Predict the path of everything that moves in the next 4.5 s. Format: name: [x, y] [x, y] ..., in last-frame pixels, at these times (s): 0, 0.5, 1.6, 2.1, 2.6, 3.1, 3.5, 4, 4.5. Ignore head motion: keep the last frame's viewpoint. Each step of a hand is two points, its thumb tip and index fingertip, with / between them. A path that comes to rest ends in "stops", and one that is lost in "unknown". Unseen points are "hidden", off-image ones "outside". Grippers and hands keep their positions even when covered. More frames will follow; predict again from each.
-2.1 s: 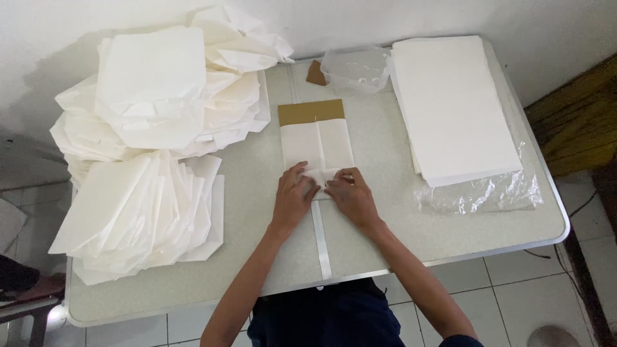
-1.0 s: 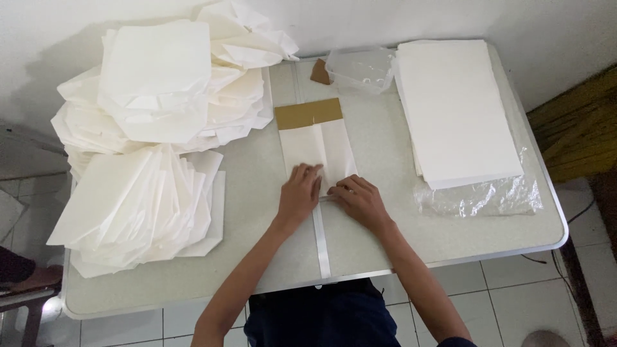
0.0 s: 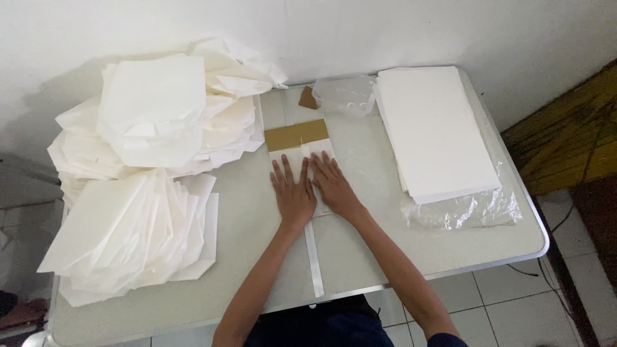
yellow-brown cardboard template: [297, 135] [297, 135] [301, 136] [304, 121] [268, 130] [258, 162] [255, 162] [233, 169] [258, 180]
folded white paper bag: [306, 176] [306, 176] [308, 178] [310, 173] [313, 152] [309, 161] [307, 163] [328, 158] [373, 141]
left hand: [307, 180]/[305, 158] [311, 178]/[303, 157] [293, 175]/[278, 161] [288, 145]/[286, 144] [272, 162]/[272, 156] [251, 184]/[260, 184] [247, 183]/[252, 179] [177, 172]/[184, 173] [207, 165]/[202, 178]
right hand: [311, 180]/[306, 161] [310, 191]/[306, 167] [310, 198]/[305, 179] [315, 197]/[322, 167] [344, 162]/[346, 155] [346, 154]/[342, 158] [342, 152]/[338, 160] [365, 149]/[362, 155] [412, 148]/[407, 153]

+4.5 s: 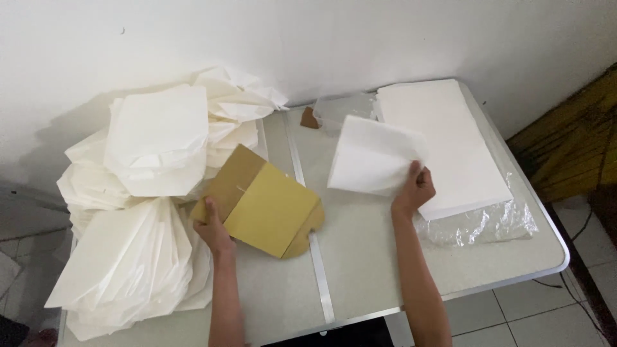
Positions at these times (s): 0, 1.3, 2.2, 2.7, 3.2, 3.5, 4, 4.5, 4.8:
yellow-brown cardboard template: [262, 203] [312, 208] [314, 207] [308, 205] [308, 205] [308, 216] [288, 217] [304, 213] [308, 203]
folded white paper bag: [376, 157] [154, 132] stops
white paper sheet: [445, 143] [445, 143] [445, 143] [442, 140] [443, 140] [408, 130] [340, 166] [300, 201] [311, 210]
left hand: [210, 193]/[206, 205] [307, 213]/[298, 190] [309, 213]/[303, 186] [379, 172]/[388, 159] [352, 165]/[358, 153] [309, 174]/[306, 162] [266, 156]/[272, 166] [287, 144]/[289, 157] [298, 146]/[296, 156]
right hand: [417, 163]/[412, 169] [171, 147]/[158, 143] [287, 177]/[286, 162] [390, 168]/[402, 149] [421, 159]/[420, 159] [396, 151]/[395, 151] [322, 207]/[319, 193] [323, 238]/[319, 230] [338, 221]/[335, 218]

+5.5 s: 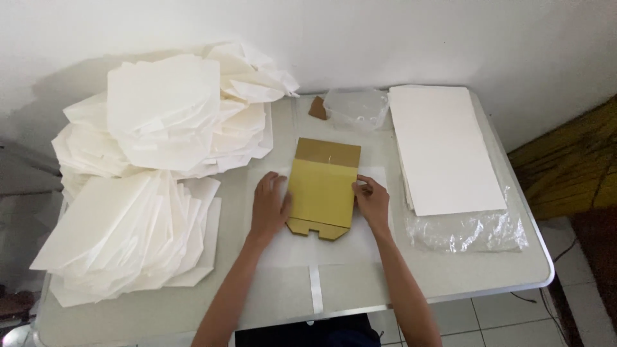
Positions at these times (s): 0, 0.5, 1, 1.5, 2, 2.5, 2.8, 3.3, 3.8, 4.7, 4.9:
yellow-brown cardboard template: [323, 189] [322, 188] [322, 191] [321, 191] [322, 190] [323, 189] [323, 189] [323, 189] [318, 182] [318, 185] [313, 181]
left hand: [288, 192]/[286, 180] [293, 193]/[282, 171] [293, 202]/[286, 179] [298, 197]/[287, 180] [299, 194]/[297, 179] [322, 219]/[321, 189] [321, 218]/[320, 189] [320, 218]/[320, 188] [319, 219]/[312, 182] [314, 216]/[315, 186] [314, 216]/[314, 187]
right hand: [354, 184]/[356, 178] [357, 182]/[356, 172] [354, 181]/[354, 173] [352, 182]/[353, 172] [353, 181]/[354, 172] [354, 180]/[354, 170] [352, 181]/[353, 170] [352, 182]/[352, 171] [346, 174]/[344, 165] [363, 181]/[369, 173] [363, 180]/[375, 159]

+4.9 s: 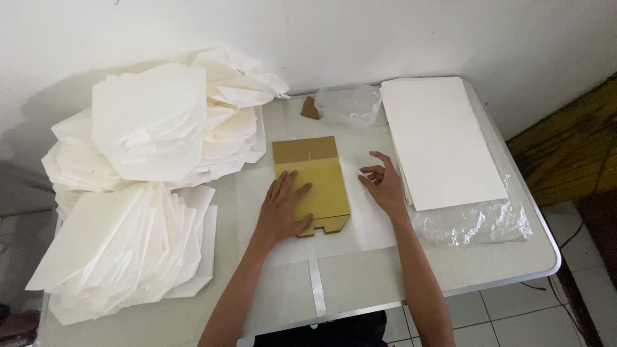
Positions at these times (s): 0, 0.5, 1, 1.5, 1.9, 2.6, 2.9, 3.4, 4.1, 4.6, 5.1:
left hand: [312, 217]/[311, 187] [315, 215]/[310, 185] [303, 208]/[307, 183] [318, 217]/[308, 184] [317, 211]/[310, 183] [303, 207]/[301, 181] [306, 203]/[303, 181] [329, 168]/[333, 156] [331, 168]/[340, 158] [324, 164]/[336, 144] [325, 184]/[327, 169]
right hand: [360, 176]/[370, 155] [340, 180]/[341, 164] [321, 190]/[317, 175] [313, 196]/[312, 172] [313, 194]/[312, 170] [314, 194]/[316, 170] [315, 192]/[314, 169] [317, 189]/[332, 160] [337, 229]/[336, 203] [353, 270]/[353, 241] [344, 200]/[335, 191]

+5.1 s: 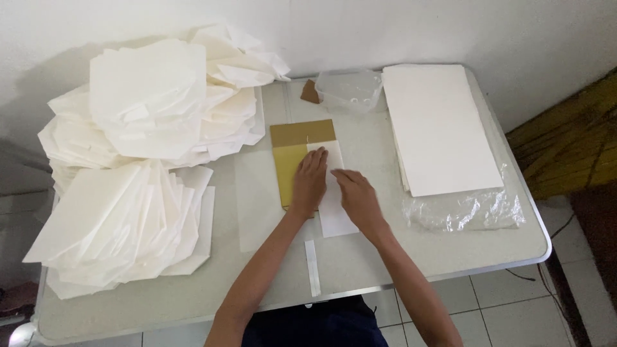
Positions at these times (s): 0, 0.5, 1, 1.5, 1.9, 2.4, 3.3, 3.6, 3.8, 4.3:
left hand: [323, 169]/[325, 154] [267, 183]/[246, 161] [275, 189]/[245, 159] [294, 182]/[279, 168] [308, 193]/[305, 176] [307, 195]/[305, 165] [311, 202]/[306, 166] [311, 205]/[306, 165] [311, 206]/[307, 166] [303, 229]/[312, 199]
right hand: [342, 183]/[333, 175] [325, 178]/[323, 176] [326, 176]/[324, 176] [325, 177]/[324, 175] [324, 177]/[323, 174] [327, 181]/[310, 162] [312, 181]/[310, 160] stops

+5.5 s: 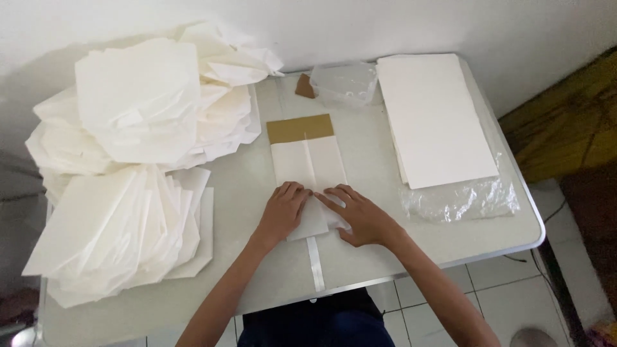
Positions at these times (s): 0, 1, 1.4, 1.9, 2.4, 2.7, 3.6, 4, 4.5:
left hand: [304, 200]/[309, 196] [308, 189]/[309, 198] [299, 192]/[308, 192] [303, 172]/[304, 178] [288, 169]/[305, 179] [283, 167]/[304, 178] [289, 163]/[311, 182] [309, 202]/[303, 189] [309, 199]/[304, 187]
right hand: [338, 230]/[317, 199] [329, 206]/[316, 193] [320, 195]/[316, 181] [329, 201]/[311, 180] [308, 219]/[292, 204] [304, 216]/[284, 205] [302, 218]/[299, 196] [315, 183]/[313, 187] [321, 192]/[325, 144]

